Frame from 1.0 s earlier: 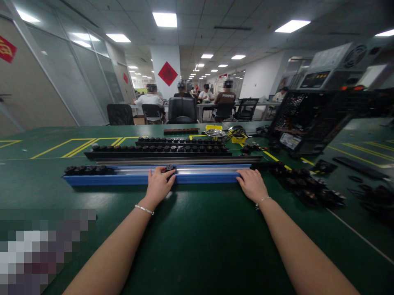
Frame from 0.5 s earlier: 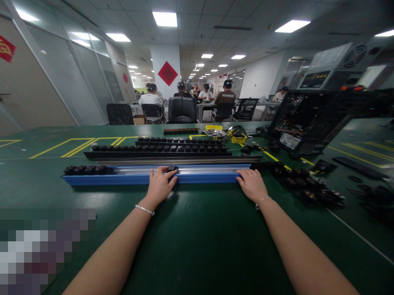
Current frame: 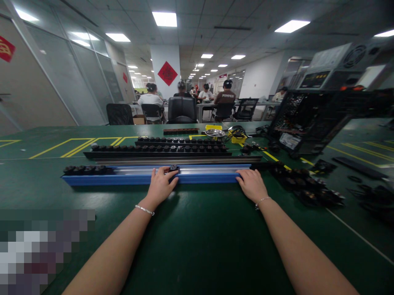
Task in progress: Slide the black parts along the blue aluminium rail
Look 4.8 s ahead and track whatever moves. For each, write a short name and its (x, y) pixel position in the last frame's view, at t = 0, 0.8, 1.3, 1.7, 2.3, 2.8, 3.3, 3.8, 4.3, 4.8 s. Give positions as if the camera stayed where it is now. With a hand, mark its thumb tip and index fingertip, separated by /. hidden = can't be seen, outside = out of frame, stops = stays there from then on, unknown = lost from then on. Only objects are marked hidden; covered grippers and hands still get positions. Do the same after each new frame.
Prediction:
small black plastic part: (174, 168) (179, 169) (183, 169) (185, 169) (188, 168) (190, 168) (190, 168) (195, 168) (200, 167) (204, 167)
left hand: (177, 178)/(177, 172) (178, 181)/(179, 171) (179, 182)/(179, 171) (178, 183)/(180, 173) (180, 184)/(183, 177) (178, 187)/(183, 177) (178, 187)/(185, 174) stops

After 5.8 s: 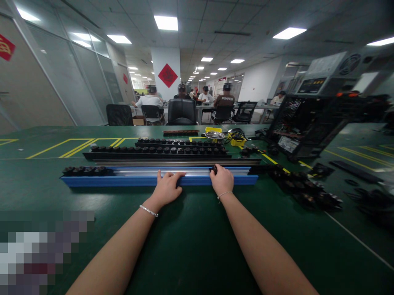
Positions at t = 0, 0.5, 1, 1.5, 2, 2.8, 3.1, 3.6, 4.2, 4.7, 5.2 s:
small black plastic part: (215, 170) (219, 170) (220, 170) (223, 169) (225, 169) (231, 169) (234, 169) (235, 169) (237, 169) stops
right hand: (213, 170)/(214, 167) (216, 170)/(217, 166) (218, 170)/(218, 167) (221, 170)/(223, 166) (223, 171)/(225, 166) (228, 171)/(230, 167) (231, 171)/(234, 166) (232, 171)/(234, 167) (234, 171)/(236, 167) stops

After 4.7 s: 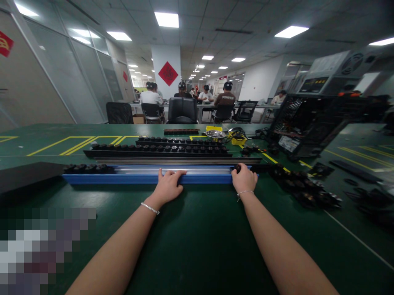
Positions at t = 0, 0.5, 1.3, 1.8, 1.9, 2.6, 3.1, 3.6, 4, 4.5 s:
small black plastic part: (238, 168) (240, 168) (242, 168) (244, 168) (245, 167) (248, 167) (249, 167) (251, 167) (252, 167) (255, 167)
right hand: (236, 170)/(238, 166) (237, 170)/(240, 166) (239, 171)/(242, 166) (241, 170)/(243, 166) (242, 170)/(244, 166) (245, 170)/(248, 166) (246, 170)/(249, 165) (249, 170)/(251, 165) (250, 170)/(252, 165) (252, 170)/(255, 165)

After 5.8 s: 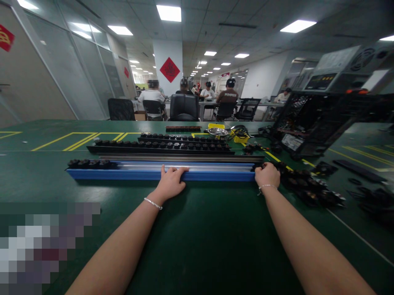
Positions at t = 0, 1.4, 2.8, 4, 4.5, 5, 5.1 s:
small black plastic part: (113, 165) (113, 165) (112, 166) (117, 164) (119, 164) (123, 164) (123, 164)
left hand: (182, 182)/(188, 170) (182, 182)/(188, 171) (118, 167)/(112, 165) (123, 166)/(121, 164) (124, 167)/(125, 165) (128, 167)/(126, 165) (129, 167)/(127, 165)
right hand: (260, 168)/(262, 165) (283, 184)/(283, 180) (234, 170)/(235, 176) stops

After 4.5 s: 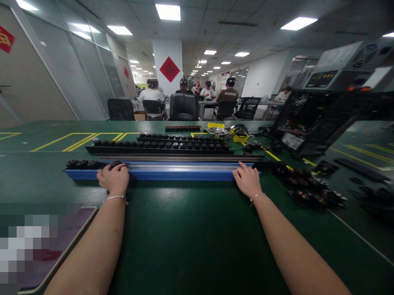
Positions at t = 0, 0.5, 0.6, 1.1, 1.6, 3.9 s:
small black plastic part: (117, 164) (120, 164) (121, 164) (124, 163) (126, 163) (134, 164)
left hand: (123, 167)/(123, 165) (126, 167)/(124, 165) (127, 167)/(125, 165) (128, 166)/(129, 165) (130, 166)/(130, 166) (137, 166)/(131, 165)

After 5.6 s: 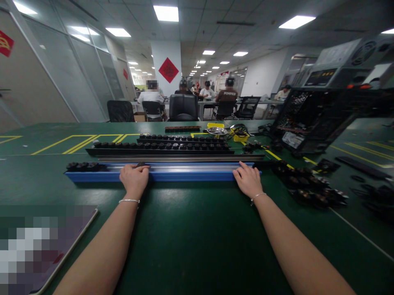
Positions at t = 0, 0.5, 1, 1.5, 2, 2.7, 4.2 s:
small black plastic part: (141, 165) (145, 165) (147, 165) (148, 165) (150, 165) (153, 165) (163, 165)
left hand: (144, 167)/(145, 166) (146, 168)/(148, 166) (149, 168)/(152, 167) (151, 169)/(154, 167) (153, 168)/(156, 167) (157, 169)/(160, 168) (165, 171)/(168, 167)

